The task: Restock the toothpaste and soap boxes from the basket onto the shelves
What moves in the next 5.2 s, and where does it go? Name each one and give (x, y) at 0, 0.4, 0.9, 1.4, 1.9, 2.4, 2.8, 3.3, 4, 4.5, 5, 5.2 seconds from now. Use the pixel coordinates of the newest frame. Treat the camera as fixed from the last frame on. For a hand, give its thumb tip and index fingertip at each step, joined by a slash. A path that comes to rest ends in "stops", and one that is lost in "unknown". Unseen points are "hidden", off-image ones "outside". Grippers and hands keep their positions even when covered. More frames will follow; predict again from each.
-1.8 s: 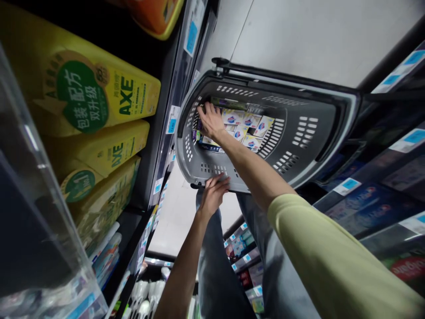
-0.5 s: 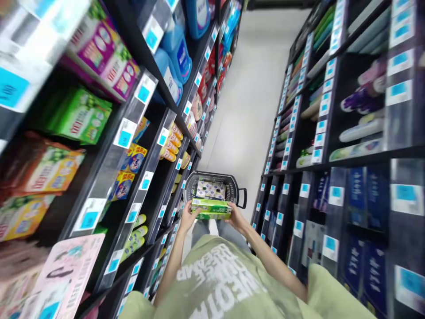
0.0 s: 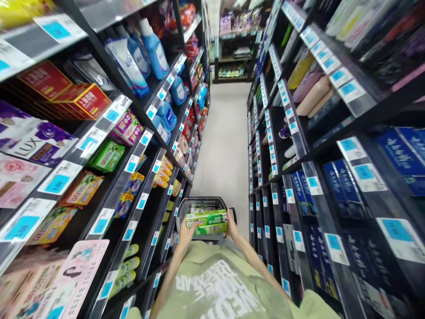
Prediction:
green Darlie toothpaste box: (206, 218) (201, 212) (217, 234) (213, 241) (207, 235) (217, 258) (225, 290) (220, 288) (219, 292) (212, 284) (211, 282) (211, 281)
green Darlie toothpaste box: (209, 228) (208, 224) (231, 236) (226, 242) (218, 227) (229, 258) (240, 290) (212, 312) outside (211, 316) stops
left hand: (198, 221)/(194, 217) (198, 221)/(194, 217) (224, 238)/(224, 229) (222, 241)/(220, 232) (216, 229)/(216, 223) (221, 267)/(226, 258) (216, 269)/(220, 258) (204, 298)/(206, 284) (202, 308)/(212, 297) (203, 303)/(217, 288) unknown
right hand: (224, 211)/(217, 218) (219, 212)/(220, 210) (220, 213)/(222, 209) (215, 219)/(216, 214) (223, 247)/(227, 236) (229, 280)/(237, 274) (240, 317)/(250, 308) (235, 318)/(251, 307) (235, 301)/(243, 301) (226, 292)/(234, 291) (226, 294)/(235, 296) (227, 296)/(234, 297)

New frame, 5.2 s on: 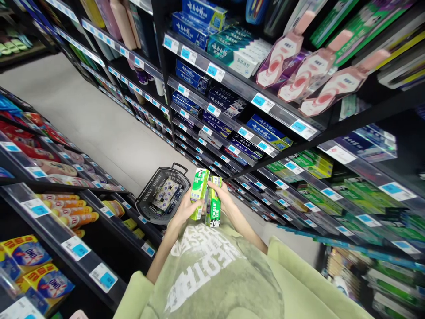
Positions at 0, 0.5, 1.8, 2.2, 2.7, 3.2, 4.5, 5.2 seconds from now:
green Darlie toothpaste box: (198, 193) (197, 197) (175, 188) (172, 186) (173, 183) (177, 182) (178, 183) (206, 180)
green Darlie toothpaste box: (214, 202) (212, 200) (207, 200) (206, 199) (208, 199) hidden (210, 199) (240, 198)
left hand: (205, 200)/(203, 189) (199, 195)/(203, 190) (178, 184)/(173, 183) (178, 182)/(174, 182) (179, 180)/(175, 178) (177, 179)/(177, 176) (167, 181)/(178, 175) (221, 184)/(216, 177)
right hand: (208, 182)/(212, 181) (207, 183)/(210, 182) (199, 187)/(200, 183) (196, 184)/(202, 183) (198, 183)/(204, 181) unknown

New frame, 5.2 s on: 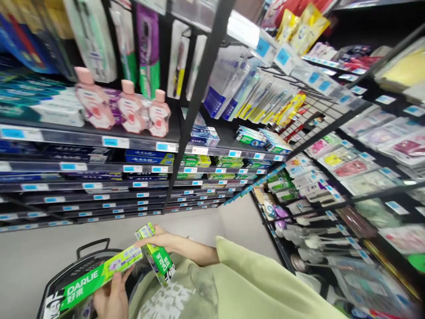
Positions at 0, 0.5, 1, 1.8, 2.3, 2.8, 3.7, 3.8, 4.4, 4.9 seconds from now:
green Darlie toothpaste box: (94, 282) (190, 220) (238, 203) (246, 198) (246, 197) (251, 195) (258, 191) (258, 191) (255, 192) (254, 191)
green Darlie toothpaste box: (156, 253) (230, 219) (256, 208) (260, 211) (262, 211) (266, 209) (269, 187) stops
left hand: (121, 265)/(114, 258) (202, 220)/(189, 216) (237, 209)/(232, 200) (244, 202)/(236, 194) (244, 202)/(233, 194) (247, 200)/(236, 190) (260, 212)/(251, 205) (261, 212)/(252, 206) (252, 206)/(246, 206) (246, 205)/(243, 205)
right hand: (132, 247)/(142, 240) (222, 201)/(218, 203) (250, 195)/(246, 197) (260, 195)/(254, 197) (261, 196)/(255, 196) (265, 195)/(259, 194) (265, 176)/(262, 177) stops

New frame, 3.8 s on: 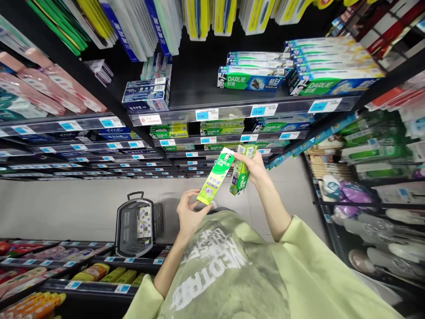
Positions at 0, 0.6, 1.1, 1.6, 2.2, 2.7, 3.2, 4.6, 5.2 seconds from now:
green Darlie toothpaste box: (216, 176) (211, 177) (211, 175) (214, 190) (207, 180) (241, 172) (261, 181) (191, 87) (187, 82)
green Darlie toothpaste box: (242, 170) (239, 171) (240, 173) (232, 176) (248, 193) (269, 194) (294, 195) (277, 202) (277, 215)
left hand: (211, 205)/(200, 196) (196, 197)/(198, 193) (194, 193)/(197, 191) (216, 200)/(216, 191) (215, 190)/(213, 180) (224, 174)/(216, 141) (230, 167)/(241, 165) (207, 75)/(202, 54) (257, 74)/(242, 58)
right hand: (233, 153)/(237, 152) (228, 156)/(230, 154) (229, 158)/(231, 154) (213, 171)/(217, 166) (230, 191)/(234, 181) unknown

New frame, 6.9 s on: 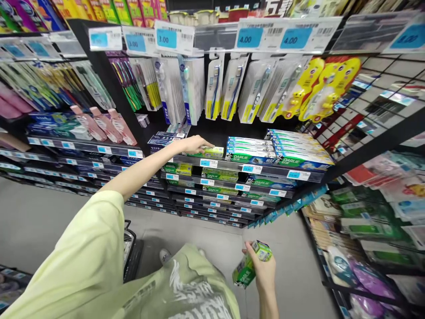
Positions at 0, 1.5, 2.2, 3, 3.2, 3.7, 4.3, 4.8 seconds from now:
green Darlie toothpaste box: (252, 264) (242, 261) (242, 258) (206, 218) (196, 219) (196, 222) (197, 224) (170, 230)
left hand: (204, 152)/(215, 147) (158, 153)/(175, 133) (166, 152)/(178, 134) (189, 221)/(191, 208) (180, 227)/(180, 216) (179, 227)/(180, 217) (187, 230)/(190, 217) (188, 238)/(183, 222)
right hand: (246, 243)/(251, 244) (235, 240)/(241, 239) (235, 239)/(241, 238) (229, 208)/(222, 208) (219, 210)/(210, 207) (220, 215)/(210, 209) (215, 225)/(208, 209) (212, 225)/(207, 217)

